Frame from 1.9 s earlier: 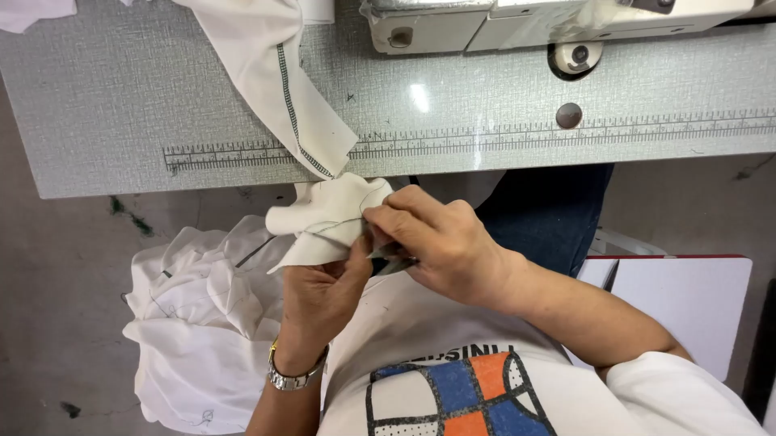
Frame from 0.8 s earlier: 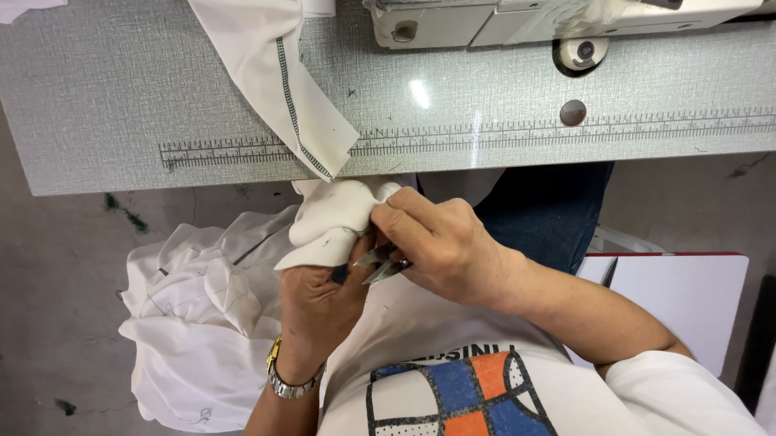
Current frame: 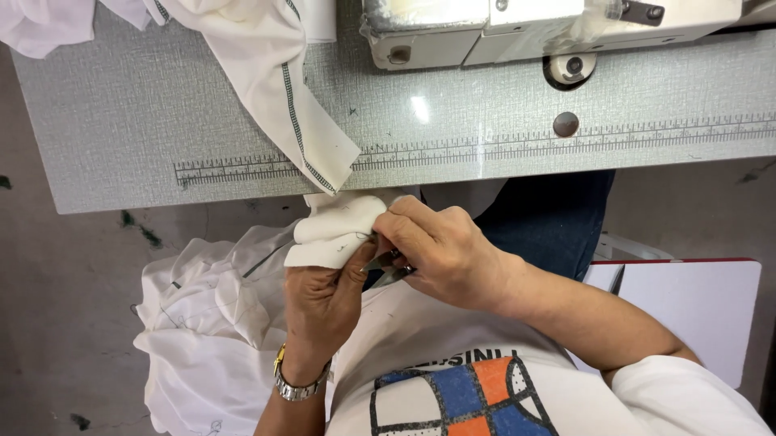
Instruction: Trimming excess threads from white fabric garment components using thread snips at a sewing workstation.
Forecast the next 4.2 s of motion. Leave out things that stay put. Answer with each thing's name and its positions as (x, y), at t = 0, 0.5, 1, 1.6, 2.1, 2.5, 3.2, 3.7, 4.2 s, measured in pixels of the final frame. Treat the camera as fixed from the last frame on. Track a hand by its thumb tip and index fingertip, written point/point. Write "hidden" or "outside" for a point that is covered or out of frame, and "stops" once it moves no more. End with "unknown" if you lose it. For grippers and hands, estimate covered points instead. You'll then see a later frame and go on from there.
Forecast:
white garment piece with green stitching: (338, 229) (343, 222) (334, 224) (364, 228) (345, 214) (336, 212) (334, 203) (334, 206) (325, 211)
blue-handled thread snips: (389, 268) (451, 198) (415, 233) (463, 204) (465, 215) (413, 244) (423, 233) (448, 219) (573, 177)
left hand: (368, 251)/(373, 228) (299, 211)/(308, 201) (352, 231)/(349, 209) (373, 240)/(379, 232) (339, 222)/(334, 195) (369, 225)/(352, 195) (378, 223)/(351, 190) (380, 226)/(345, 192) (334, 205)/(301, 176)
right hand: (396, 232)/(379, 227) (408, 200)/(400, 198) (385, 233)/(387, 222) (428, 200)/(421, 201) (417, 210)/(409, 206) (401, 224)/(397, 206) (398, 212)/(390, 217) (410, 216)/(410, 218) (510, 181)/(524, 195)

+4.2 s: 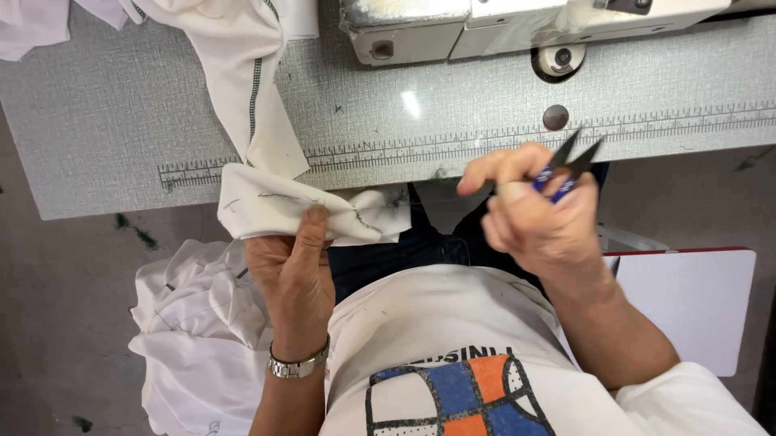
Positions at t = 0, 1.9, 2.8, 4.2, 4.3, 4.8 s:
white garment piece with green stitching: (313, 212) (299, 225) (338, 216) (325, 224) (324, 226) (352, 236)
blue-handled thread snips: (561, 172) (561, 230) (435, 205) (403, 223) (390, 220) (409, 211)
left hand: (321, 206)/(288, 177) (268, 226)/(254, 202) (352, 219)/(341, 197) (294, 231)/(255, 218) (315, 253)/(211, 238) (313, 232)/(332, 224)
right hand: (498, 177)/(513, 192) (523, 199)/(540, 243) (389, 228)/(397, 244) (379, 219)/(360, 207) (383, 229)/(363, 213) (378, 231)/(387, 238)

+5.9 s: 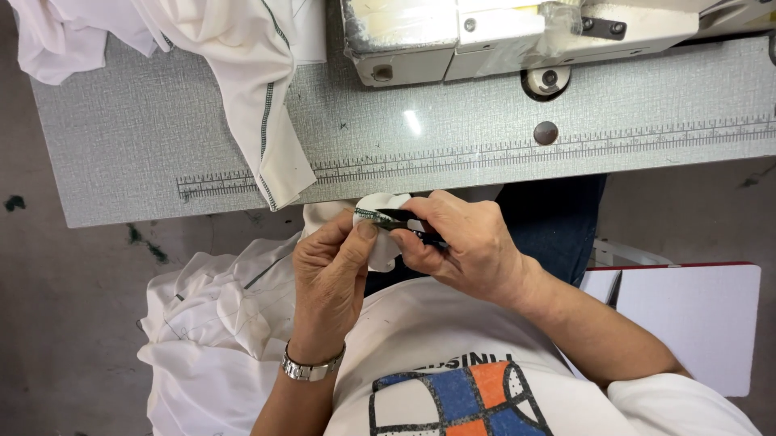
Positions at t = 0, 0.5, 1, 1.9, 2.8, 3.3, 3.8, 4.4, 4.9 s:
white garment piece with green stitching: (373, 223) (381, 223) (388, 220) (390, 226) (391, 221) (389, 222) (395, 227) (374, 219) (381, 219)
blue-handled thread snips: (409, 224) (421, 222) (415, 230) (409, 235) (409, 236) (429, 229) (440, 223) (404, 233) (402, 235)
left hand: (370, 227)/(382, 222) (378, 229)/(379, 230) (391, 239)/(386, 236) (386, 245)/(383, 235) (391, 243)/(389, 233) (387, 240)/(389, 234) (384, 242)/(388, 238) (365, 232)/(370, 227) (377, 235)/(379, 234)
right hand: (394, 229)/(397, 211) (405, 221)/(406, 217) (399, 230)/(404, 228) (401, 233)/(408, 236) (394, 239)/(405, 236) (402, 233)/(412, 218) (417, 218)/(421, 209) (389, 239)/(392, 220) (393, 236)/(397, 232)

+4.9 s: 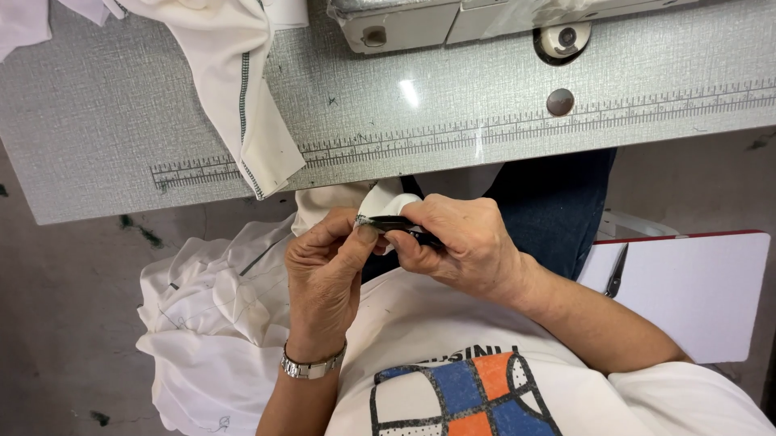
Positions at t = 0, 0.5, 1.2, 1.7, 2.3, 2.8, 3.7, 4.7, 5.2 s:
blue-handled thread snips: (401, 228) (404, 228) (405, 246) (410, 238) (412, 223) (405, 224) (424, 227) (478, 214) (416, 218)
left hand: (375, 227)/(376, 224) (373, 227)/(376, 225) (382, 232)/(380, 230) (383, 234)/(386, 232) (354, 220)/(357, 212) (364, 223)/(369, 212) (369, 225)/(372, 219) (377, 213)/(364, 206) (359, 212)/(352, 207)
right hand: (392, 230)/(396, 223) (391, 233)/(400, 222) (386, 231)/(387, 219) (394, 213)/(394, 211) (393, 228)/(398, 209) (391, 230)/(399, 218) (403, 199)/(399, 209) (444, 186)/(435, 194) (395, 219)/(395, 210)

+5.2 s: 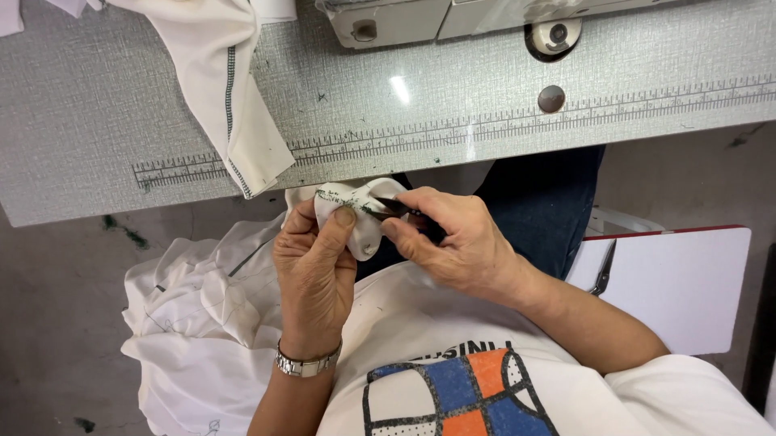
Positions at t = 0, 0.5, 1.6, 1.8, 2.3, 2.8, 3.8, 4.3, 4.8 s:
white garment piece with green stitching: (358, 211) (363, 211) (351, 223) (329, 229) (281, 342) (375, 225) (389, 234) (391, 233) (391, 228)
blue-handled thread snips: (409, 217) (406, 221) (399, 259) (349, 297) (425, 377) (469, 201) (415, 218) (430, 216) (463, 207)
left hand: (350, 211)/(343, 206) (358, 214)/(348, 207) (331, 227)/(293, 189) (288, 264)/(286, 219) (261, 366)/(239, 342) (317, 190)/(339, 218) (379, 216)/(374, 203) (372, 216)/(366, 202) (370, 218)/(366, 205)
right hand: (387, 218)/(387, 209) (386, 221)/(390, 223) (376, 287)/(393, 224) (350, 289)/(338, 229) (398, 381)/(351, 369) (418, 170)/(409, 168) (396, 198)/(390, 199) (405, 198)/(398, 203) (421, 190)/(414, 196)

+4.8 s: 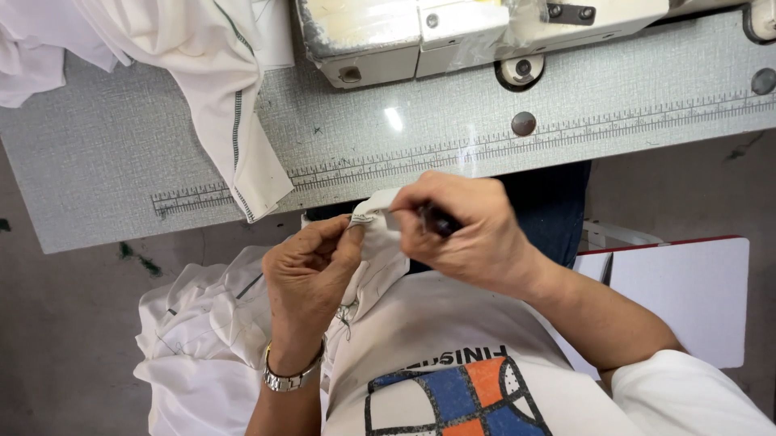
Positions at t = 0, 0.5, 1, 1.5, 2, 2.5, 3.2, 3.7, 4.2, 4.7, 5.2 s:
white garment piece with green stitching: (378, 242) (382, 239) (379, 228) (378, 227) (374, 247) (373, 245) (370, 245) (369, 234) (372, 236) (383, 239) (358, 238)
blue-handled thread snips: (436, 219) (454, 206) (390, 248) (393, 248) (416, 194) (412, 180) (415, 230) (387, 252) (402, 243) (454, 199) (392, 229)
left hand: (358, 233)/(355, 222) (360, 232)/(361, 222) (374, 241)/(375, 230) (373, 239)/(369, 230) (343, 236)/(354, 233) (354, 228)/(359, 229) (365, 234)/(367, 235) (373, 242)/(377, 243) (367, 238)/(371, 240) (364, 245)/(366, 243) (340, 227)/(344, 231)
right hand: (399, 206)/(392, 211) (411, 202)/(405, 208) (376, 230)/(378, 226) (375, 232)/(372, 228) (376, 221)/(362, 194) (383, 214)/(380, 214) (382, 210)/(379, 218) (372, 233)/(375, 231) (381, 227)/(374, 231) (418, 190)/(413, 198) (371, 233)/(370, 211)

